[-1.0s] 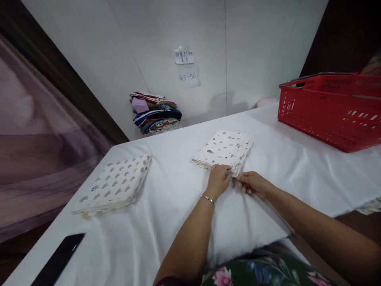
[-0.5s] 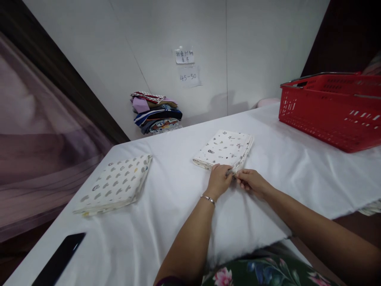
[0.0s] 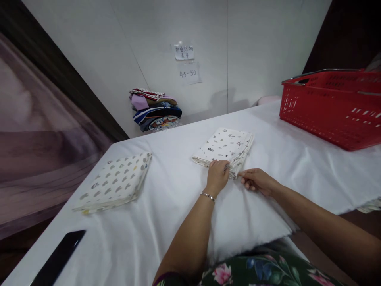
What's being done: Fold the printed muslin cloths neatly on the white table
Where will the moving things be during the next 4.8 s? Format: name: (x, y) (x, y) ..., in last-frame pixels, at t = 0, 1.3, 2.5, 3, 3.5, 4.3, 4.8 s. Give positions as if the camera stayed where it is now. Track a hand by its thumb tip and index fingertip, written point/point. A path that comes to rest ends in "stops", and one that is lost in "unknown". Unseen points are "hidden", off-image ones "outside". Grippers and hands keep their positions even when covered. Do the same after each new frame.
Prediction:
right hand: (239, 175)/(240, 177) (235, 174)/(237, 177) (235, 169)/(238, 172) (237, 178)/(236, 180) (234, 175)/(234, 177) (233, 168)/(233, 168) (232, 176)/(231, 179)

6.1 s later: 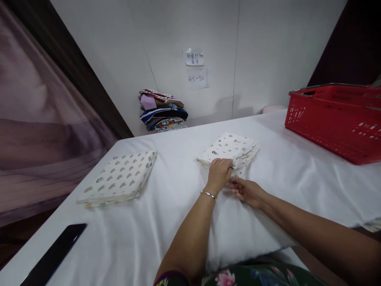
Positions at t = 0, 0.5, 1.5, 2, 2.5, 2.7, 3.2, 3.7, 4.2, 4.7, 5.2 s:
left hand: (229, 168)/(234, 162) (230, 168)/(235, 163) (231, 169)/(236, 164) (233, 174)/(239, 172) (219, 170)/(223, 161) (198, 165)/(198, 160) (199, 165)/(202, 159) (200, 162)/(203, 157) (196, 161)/(199, 157) (225, 164)/(226, 156) (234, 173)/(236, 165)
right hand: (234, 177)/(231, 182) (236, 177)/(235, 181) (236, 174)/(239, 179) (240, 165)/(237, 180) (237, 171)/(238, 180) (237, 171)/(238, 180) (237, 172)/(238, 180) (238, 174)/(238, 181) (234, 176)/(235, 184) (233, 178)/(235, 187) (233, 159)/(230, 162)

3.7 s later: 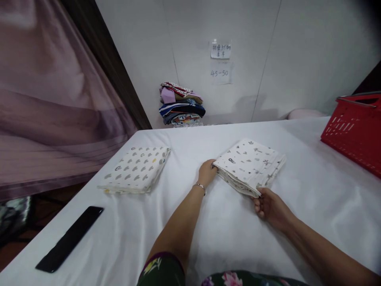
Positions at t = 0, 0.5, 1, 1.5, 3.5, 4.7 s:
white muslin cloth with small animal and tree prints: (249, 165) (246, 165) (247, 163) (248, 161) (250, 174) (250, 176)
left hand: (214, 167)/(218, 161) (209, 165)/(213, 160) (242, 176)/(244, 167) (252, 188)/(255, 179) (224, 166)/(216, 153) (220, 168)/(217, 169)
right hand: (256, 190)/(255, 198) (251, 191)/(252, 200) (250, 192)/(251, 204) (254, 174)/(250, 175) (278, 178)/(279, 180) (252, 167)/(250, 157)

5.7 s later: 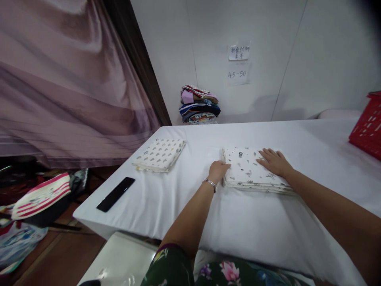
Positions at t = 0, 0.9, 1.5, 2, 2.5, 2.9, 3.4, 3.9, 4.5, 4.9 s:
left hand: (229, 165)/(225, 170) (227, 169)/(223, 168) (247, 181)/(246, 183) (241, 180)/(243, 185) (243, 181)/(245, 183) (246, 185)/(249, 184) (247, 183)/(247, 182) (248, 184)/(248, 182) (249, 182)/(248, 180) (248, 184)/(251, 180)
right hand: (259, 160)/(259, 152) (302, 182)/(296, 176) (287, 184)/(278, 182) unknown

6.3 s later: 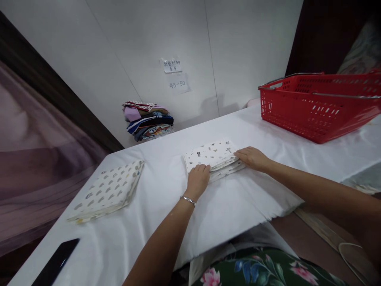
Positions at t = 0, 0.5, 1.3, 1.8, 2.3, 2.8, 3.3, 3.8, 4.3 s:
left hand: (207, 175)/(211, 171) (208, 178)/(213, 173) (206, 180)/(213, 172) (207, 176)/(209, 167) (206, 172)/(209, 168) (207, 178)/(212, 173) (203, 184)/(211, 175) (202, 185)/(206, 180) (216, 183)/(214, 169)
right hand: (241, 161)/(234, 159) (242, 166)/(234, 165) (246, 165)/(234, 164) (246, 167)/(235, 162) (244, 165)/(234, 161) (244, 161)/(235, 159) (247, 165)/(237, 163) stops

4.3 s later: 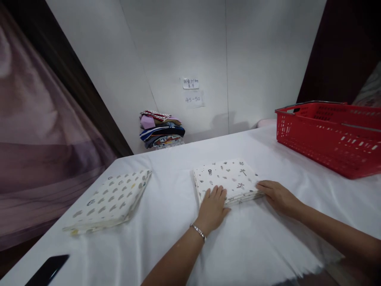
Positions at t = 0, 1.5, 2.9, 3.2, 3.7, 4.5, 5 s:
left hand: (229, 209)/(227, 191) (215, 185)/(206, 175) (196, 172)/(195, 178) (198, 174)/(195, 181) (203, 188)/(200, 193) (202, 195)/(200, 204) (200, 197)/(199, 208)
right hand: (264, 192)/(252, 186) (231, 168)/(231, 159) (234, 170)/(234, 162) (234, 171)/(232, 162) (235, 170)/(232, 163) (212, 205)/(209, 207) (209, 210)/(206, 209)

